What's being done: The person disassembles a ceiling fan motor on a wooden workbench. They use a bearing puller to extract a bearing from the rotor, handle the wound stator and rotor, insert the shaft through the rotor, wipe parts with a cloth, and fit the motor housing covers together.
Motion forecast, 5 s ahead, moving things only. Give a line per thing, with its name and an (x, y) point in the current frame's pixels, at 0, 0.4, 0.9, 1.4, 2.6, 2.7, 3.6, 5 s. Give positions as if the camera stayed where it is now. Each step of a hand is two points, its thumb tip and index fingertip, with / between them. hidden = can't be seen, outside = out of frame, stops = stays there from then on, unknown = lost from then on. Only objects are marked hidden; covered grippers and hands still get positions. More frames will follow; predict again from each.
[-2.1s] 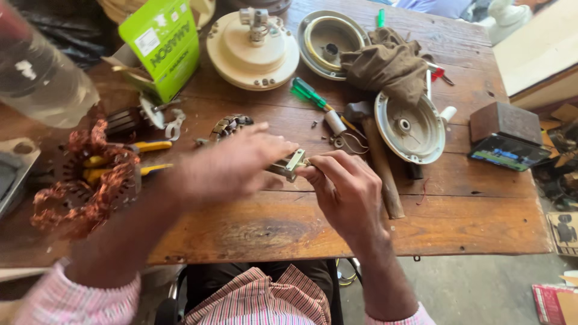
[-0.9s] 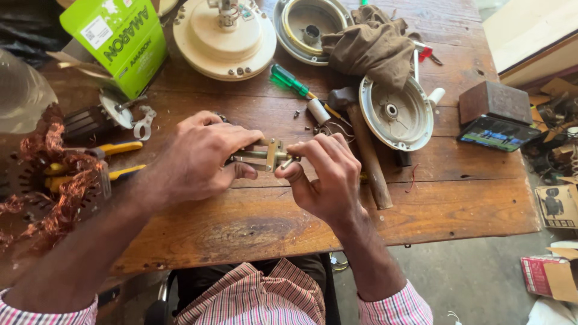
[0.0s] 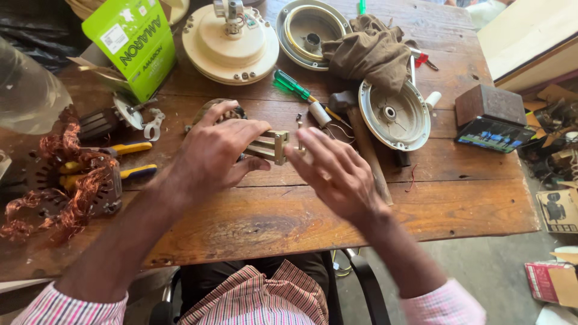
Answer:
left hand: (266, 169)/(267, 128) (265, 170)/(270, 130) (255, 160)/(264, 132) (261, 164)/(267, 123) (276, 163)/(273, 129) (271, 155)/(269, 126) (254, 168)/(265, 123) (262, 146)/(262, 134)
right hand: (296, 158)/(278, 144) (302, 156)/(285, 151) (290, 156)/(289, 147) (280, 161)/(298, 143) (302, 160)/(289, 142) (309, 159)/(292, 142) (290, 173)/(276, 147) (286, 129)/(285, 160)

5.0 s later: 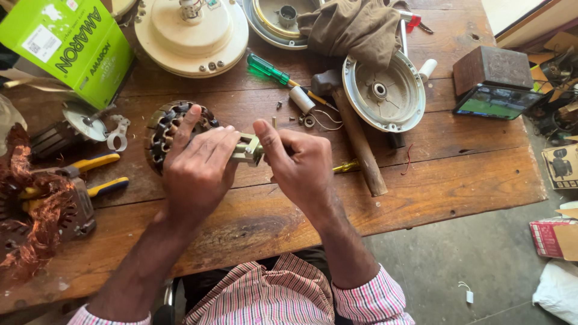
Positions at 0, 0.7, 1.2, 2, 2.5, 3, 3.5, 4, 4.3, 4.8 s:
metal bearing puller: (250, 150) (256, 145) (300, 136) (278, 121) stops
small ball bearing: hidden (231, 176) (231, 176) (231, 176) (233, 180) (243, 186) (237, 200) (240, 201) (239, 202) (231, 203)
round wound stator with shaft: (181, 134) (190, 141) (188, 142) (173, 158) (167, 165) stops
left hand: (238, 145)/(236, 131) (229, 174)/(202, 110) (223, 176)/(196, 106) (205, 185)/(140, 130) (189, 182)/(126, 145) (212, 214)/(211, 190) (229, 211)/(232, 198) (229, 211)/(231, 199) (225, 212)/(228, 201) (204, 192)/(200, 180)
right hand: (259, 126)/(265, 158) (275, 128)/(281, 147) (334, 124)/(324, 154) (294, 136)/(300, 122) (238, 192)/(233, 158) (244, 198)/(258, 167) (234, 209)/(242, 191) (235, 212)/(246, 191) (233, 213)/(244, 193) (247, 194)/(254, 161)

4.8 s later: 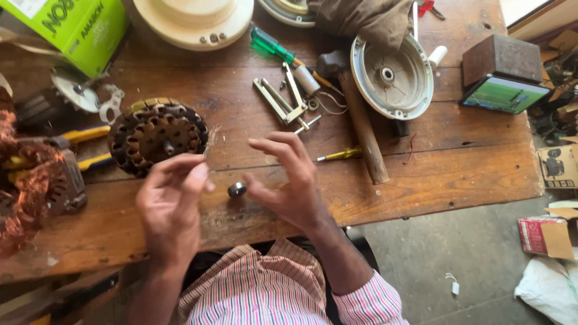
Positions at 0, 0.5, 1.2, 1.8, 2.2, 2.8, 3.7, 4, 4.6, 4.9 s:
small ball bearing: (237, 190) (237, 190) (237, 190) (237, 190) (237, 190) (237, 190) (253, 169) hidden hidden hidden
brown cloth: (366, 18) (366, 18) (381, 7) (361, 117) (363, 143) (317, 184) (304, 188) (280, 191) (271, 167) (279, 155)
left hand: (202, 172)/(198, 159) (215, 190)/(215, 177) (243, 121)/(258, 97) (357, 148)/(351, 116) (365, 214)/(349, 155) (233, 199)/(217, 176) (232, 168)/(253, 180) (253, 169)/(274, 179) (245, 183)/(244, 170) (295, 224)/(287, 214)
right hand: (246, 176)/(255, 142) (339, 67)/(365, 31) outside (377, 122)/(405, 86) (401, 135)/(401, 98) (363, 133)/(363, 113) (329, 152)/(323, 130) (266, 179)/(261, 154) (276, 98)/(274, 77) (291, 72)/(285, 62)

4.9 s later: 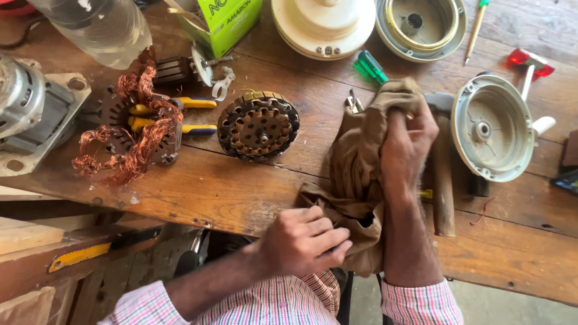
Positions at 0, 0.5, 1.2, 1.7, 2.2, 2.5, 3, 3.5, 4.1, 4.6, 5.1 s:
small ball bearing: hidden hidden hidden (347, 127) (328, 133) (319, 145) (339, 186) (318, 188) (334, 216) (330, 215) (343, 235)
brown cloth: (363, 176) (361, 154) (349, 147) (350, 177) (343, 199) (399, 179) stops
left hand: (349, 245)/(344, 232) (341, 253)/(340, 236) (344, 251)/(343, 236) (337, 149)/(337, 126) (326, 151)/(323, 122) (305, 151)/(310, 138) (338, 195)/(328, 157) (312, 191)/(284, 117) (323, 223)/(295, 161) (319, 214)/(290, 164) (327, 234)/(314, 183)
right hand: (393, 100)/(390, 89) (421, 127)/(404, 138) (391, 121)/(380, 128) (351, 145)/(347, 124) (352, 128)/(360, 104) (388, 139)/(392, 110) (336, 195)/(355, 163) (309, 235)/(332, 227) (318, 221)/(358, 206) (317, 220)/(349, 191) (343, 264)/(331, 221)

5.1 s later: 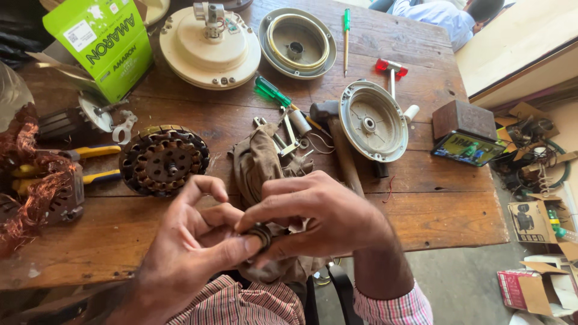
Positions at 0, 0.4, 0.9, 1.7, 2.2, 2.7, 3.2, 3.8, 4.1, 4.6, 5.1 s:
small ball bearing: (256, 237) (244, 234) (236, 227) (228, 208) (241, 237) (245, 237) (233, 222) (256, 145) (260, 137) (297, 102) (337, 91)
brown cloth: (264, 167) (264, 167) (264, 167) (264, 167) (264, 167) (264, 167) (264, 167) (264, 167) (268, 209) (270, 209) (243, 197)
left hand: (245, 242)/(227, 199) (231, 238)/(214, 187) (227, 231)/(214, 185) (222, 211)/(194, 198) (232, 238)/(220, 203) (241, 239)/(232, 206) (223, 222)/(208, 191) (257, 232)/(243, 200) (255, 239)/(261, 222) (253, 242)/(260, 222) (220, 207)/(223, 189)
right hand: (261, 264)/(239, 226) (254, 252)/(227, 218) (240, 253)/(217, 206) (217, 214)/(237, 189) (244, 259)/(235, 222) (255, 267)/(243, 231) (236, 246)/(229, 204) (244, 158)/(253, 134) (248, 147)/(258, 129) (285, 108)/(299, 91) (252, 187)/(252, 171)

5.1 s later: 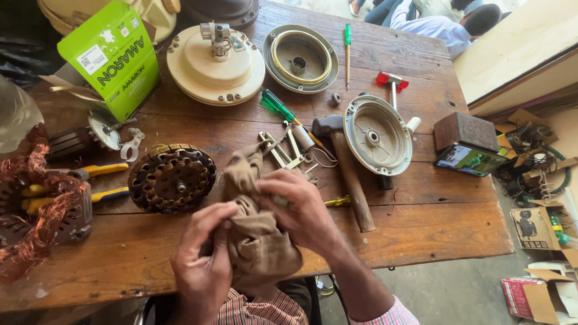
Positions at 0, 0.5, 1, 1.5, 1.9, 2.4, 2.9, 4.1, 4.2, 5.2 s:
brown cloth: (256, 221) (244, 231) (252, 243) (218, 242) (269, 221) (310, 194) (279, 197) outside (177, 260) (284, 213)
left hand: (228, 224)/(230, 206) (238, 235)/(261, 207) (259, 250)/(227, 196) (201, 232)/(208, 182) (258, 283)/(260, 207) (237, 306)/(247, 261) (161, 261)/(148, 252) (108, 254)/(83, 234) (168, 214)/(156, 187) (247, 197)/(253, 179)
right hand: (259, 202)/(258, 186) (232, 222)/(248, 186) (293, 223)/(260, 206) (230, 275)/(253, 211) (247, 248)/(245, 213) (312, 186)/(323, 147) (285, 192)/(285, 158) outside/(139, 285) (237, 256)/(241, 227) (291, 240)/(323, 220)

